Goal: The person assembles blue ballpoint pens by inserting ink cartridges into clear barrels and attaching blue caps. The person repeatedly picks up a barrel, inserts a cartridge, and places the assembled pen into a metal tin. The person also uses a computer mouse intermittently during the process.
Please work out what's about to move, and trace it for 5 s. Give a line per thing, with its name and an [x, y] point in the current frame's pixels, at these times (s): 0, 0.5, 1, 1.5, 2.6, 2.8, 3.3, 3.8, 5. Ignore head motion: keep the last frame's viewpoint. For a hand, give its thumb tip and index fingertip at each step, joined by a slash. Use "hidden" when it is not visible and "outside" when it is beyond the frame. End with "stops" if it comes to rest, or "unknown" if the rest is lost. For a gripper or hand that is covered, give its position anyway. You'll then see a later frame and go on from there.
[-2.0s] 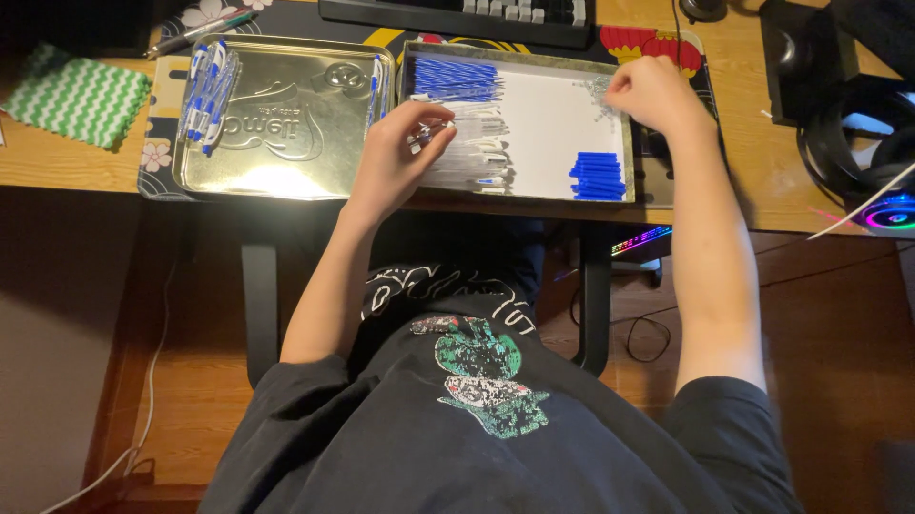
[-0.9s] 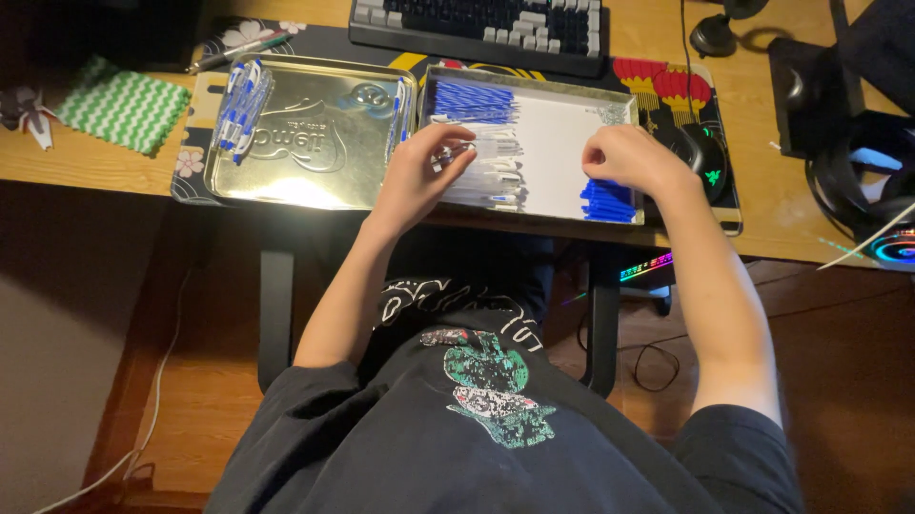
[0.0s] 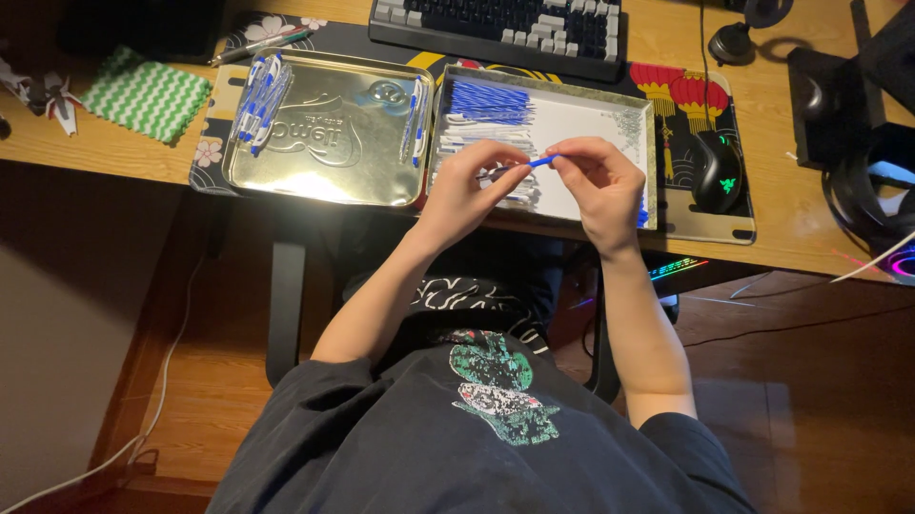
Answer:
clear pen barrel with white clip: [495, 171] [499, 174] [475, 162] [449, 172] [451, 176] [461, 196] [454, 194] [443, 202] [445, 209]
blue pen cap piece: [540, 161] [536, 168] [480, 128] [426, 144] [427, 135] [444, 142] [426, 150] hidden hidden
black computer mouse: [718, 170] [718, 170] [717, 157] [687, 149] [697, 154] stops
left hand: [531, 168]/[533, 157] [530, 173]/[533, 164] [478, 143]/[489, 144] [423, 127]/[438, 178] [442, 140]/[455, 141] [458, 147]/[474, 146] [453, 142]/[452, 165] [431, 152]/[416, 187] [444, 158]/[427, 189]
right hand: [552, 157]/[556, 147] [540, 167]/[539, 157] [707, 141]/[728, 129] [677, 164]/[696, 132] [688, 156]/[700, 134] stops

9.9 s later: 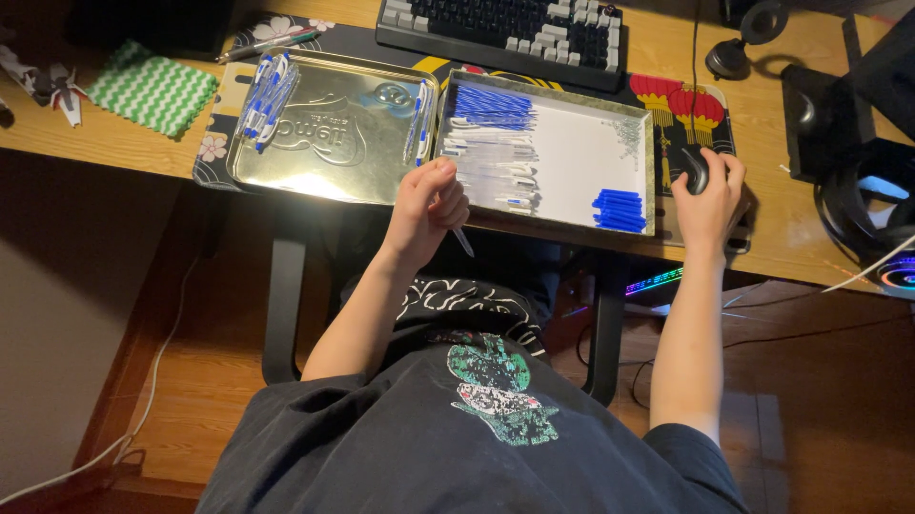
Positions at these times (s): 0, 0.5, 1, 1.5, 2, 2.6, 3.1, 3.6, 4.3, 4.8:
clear pen barrel with white clip: [450, 221] [451, 222] [461, 214] [459, 229] [457, 213] [454, 220] [454, 220] [459, 216] [459, 199] [477, 195]
left hand: [453, 163]/[440, 196] [452, 165]/[437, 197] [451, 164]/[448, 187] [457, 168]/[482, 176] [462, 162]/[486, 164] [460, 162]/[473, 175] [464, 165]/[478, 180] [461, 167]/[484, 180] [455, 162]/[488, 145] [489, 192]/[489, 182]

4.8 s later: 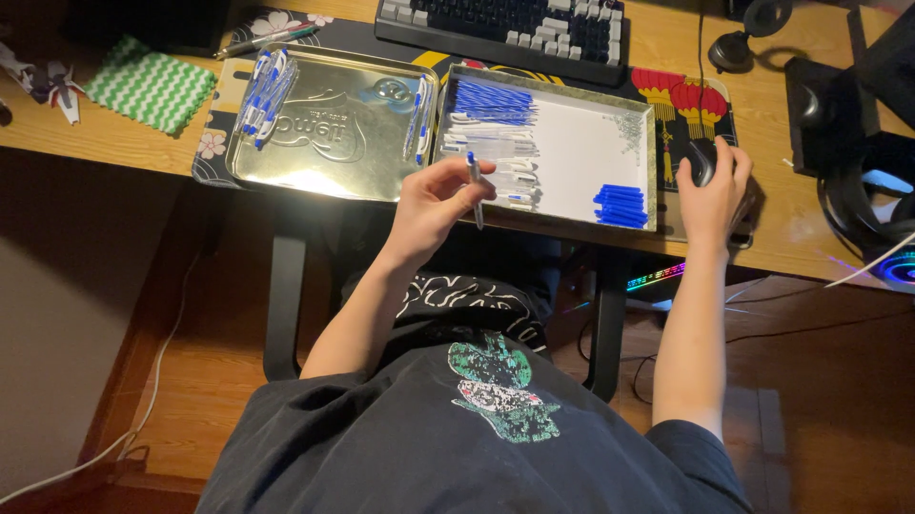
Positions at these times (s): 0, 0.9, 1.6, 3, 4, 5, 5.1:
clear pen barrel with white clip: [475, 191] [418, 163] [425, 179] [325, 103] [308, 88] [302, 83] [302, 80]
blue pen cap piece: [470, 157] [376, 125] [411, 122] [319, 65] hidden hidden hidden
left hand: [487, 188]/[488, 179] [417, 151]/[391, 101] [428, 159]/[430, 129] [334, 89]/[338, 87] [302, 91]/[301, 97] [296, 88]/[294, 84] [297, 92]/[293, 82]

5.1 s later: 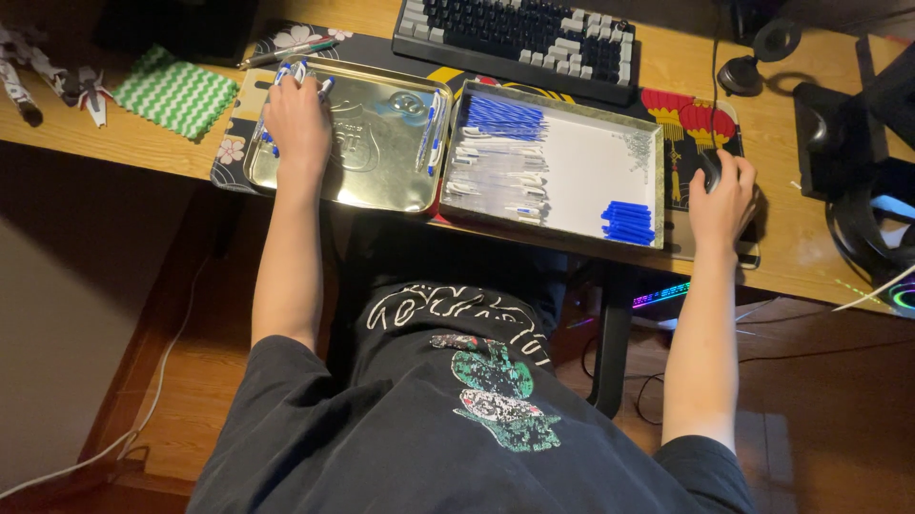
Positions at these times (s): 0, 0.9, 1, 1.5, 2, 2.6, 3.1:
clear pen barrel with white clip: [323, 91] [322, 89] [320, 94] [313, 98] [320, 89] [309, 115] [309, 115]
black computer mouse: [711, 173] [709, 176] [710, 176] [709, 176] [710, 180] [701, 195] [696, 198]
left hand: [317, 103]/[313, 93] [310, 99]/[310, 91] [306, 100]/[310, 97] [313, 106]/[301, 104] [331, 94]/[316, 83] [483, 188]/[476, 189] [473, 171]/[490, 166]
right hand: [702, 173]/[717, 153] [700, 175]/[714, 156] [701, 176]/[715, 155] [700, 176]/[713, 156] [701, 177]/[716, 159] [696, 197]/[709, 177] [687, 194]/[701, 175]

